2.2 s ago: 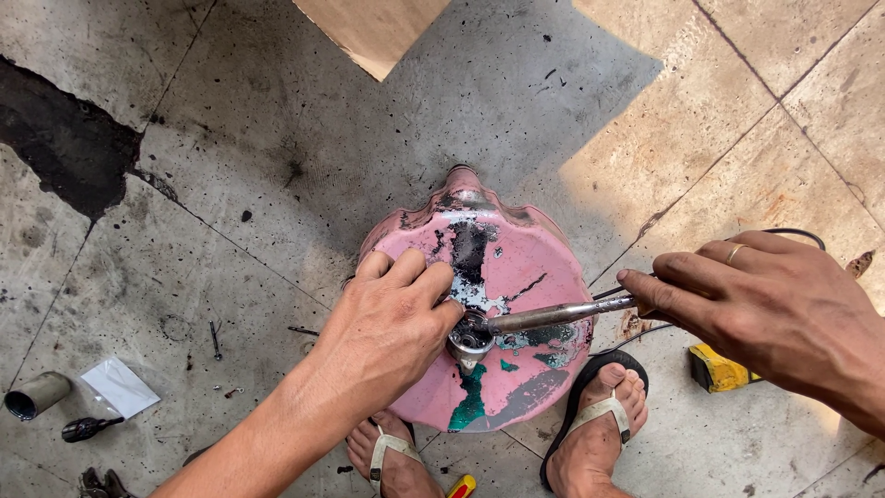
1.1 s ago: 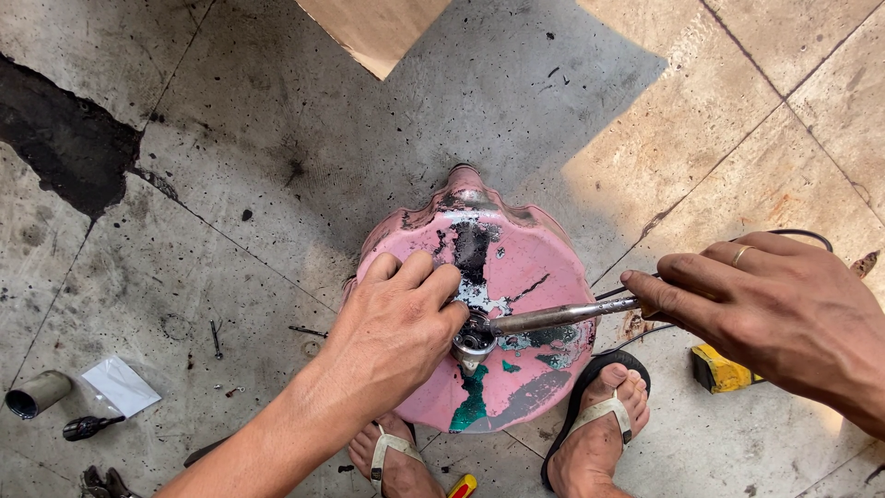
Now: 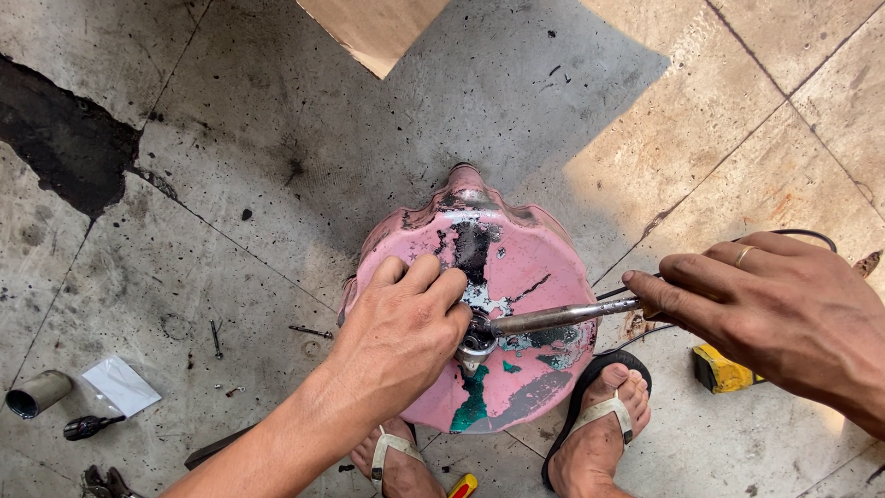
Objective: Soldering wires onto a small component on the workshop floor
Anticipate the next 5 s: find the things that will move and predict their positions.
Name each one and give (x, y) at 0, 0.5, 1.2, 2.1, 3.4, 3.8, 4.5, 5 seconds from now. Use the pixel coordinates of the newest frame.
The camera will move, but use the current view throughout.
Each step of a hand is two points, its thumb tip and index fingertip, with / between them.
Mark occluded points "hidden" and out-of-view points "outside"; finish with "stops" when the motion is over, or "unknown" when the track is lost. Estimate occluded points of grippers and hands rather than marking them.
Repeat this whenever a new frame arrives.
left hand: (455, 317)/(444, 323) (461, 321)/(449, 326) (461, 321)/(452, 325) (462, 322)/(454, 325) (426, 332)/(434, 321) stops
right hand: (689, 312)/(634, 270) (688, 312)/(634, 272) (686, 312)/(631, 271) (680, 319)/(628, 273) (683, 316)/(628, 272) (674, 320)/(632, 268) (664, 328)/(633, 267) (668, 328)/(636, 267)

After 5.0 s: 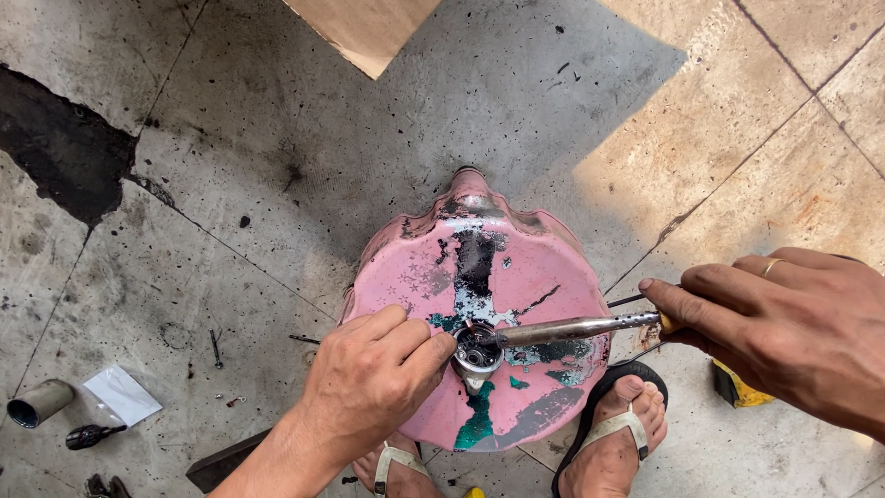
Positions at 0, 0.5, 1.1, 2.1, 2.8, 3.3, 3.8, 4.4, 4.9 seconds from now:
thin piece of solder wire: (460, 331) (464, 328) hidden hidden hidden hidden (440, 348) (435, 356) (388, 321)
left hand: (437, 345)/(441, 347) (441, 346)/(445, 344) (447, 348)/(446, 349) (458, 352)/(455, 350) (463, 356)/(460, 358) (462, 349)/(457, 356) (430, 354)/(432, 345) (425, 360)/(434, 337) (375, 315)/(385, 293)
right hand: (688, 347)/(653, 282) (686, 347)/(654, 283) (685, 345)/(655, 282) (685, 349)/(650, 285) (681, 348)/(646, 283) (678, 350)/(644, 282) (671, 348)/(641, 283) stops

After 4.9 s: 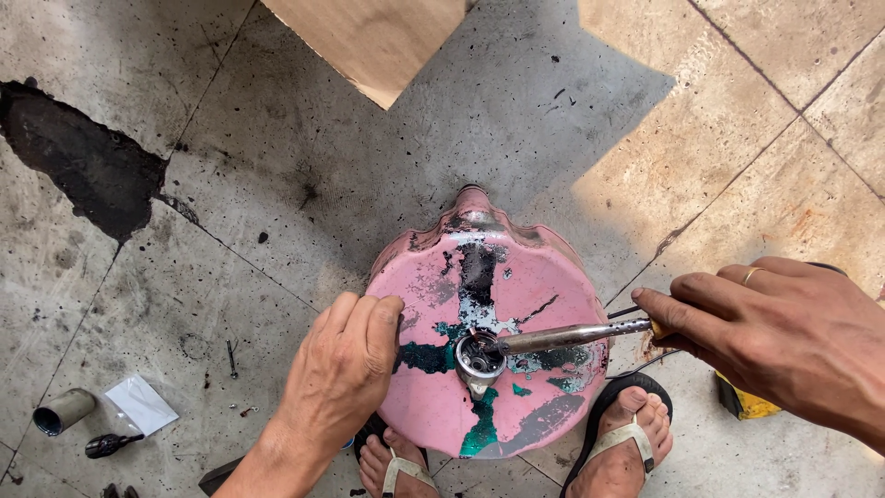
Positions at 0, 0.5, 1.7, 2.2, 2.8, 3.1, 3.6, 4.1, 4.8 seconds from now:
thin piece of solder wire: (400, 328) (424, 367) (454, 345) (456, 345) hidden hidden hidden hidden hidden
left hand: (388, 323)/(396, 302) (421, 359)/(425, 353) (436, 358)/(441, 343) (438, 357)/(443, 346) (445, 358)/(447, 350) (447, 360)/(449, 349) (451, 361)/(451, 355) (458, 361)/(458, 352) (461, 363)/(462, 351)

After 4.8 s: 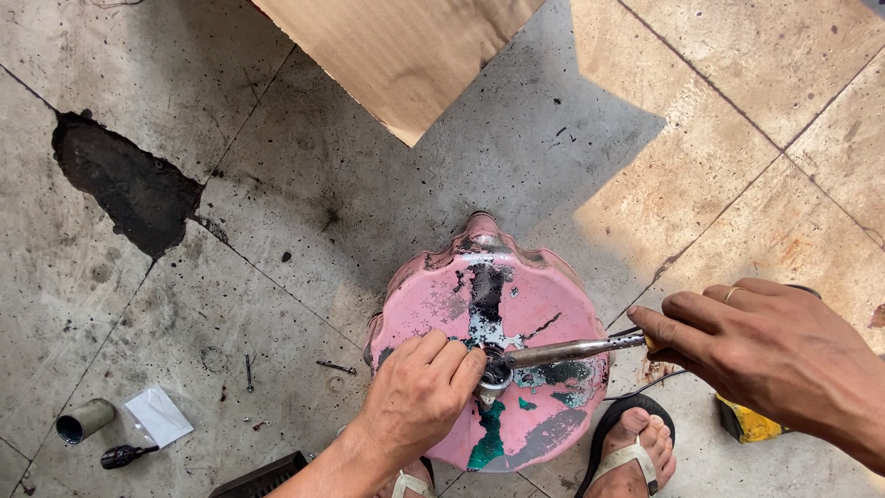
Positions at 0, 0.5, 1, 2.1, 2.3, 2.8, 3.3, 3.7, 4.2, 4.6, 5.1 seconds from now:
left hand: (474, 367)/(475, 356) (450, 352)/(459, 352) (424, 347)/(437, 325) (447, 364)/(456, 348) (447, 362)/(456, 349) (457, 365)/(464, 354) stops

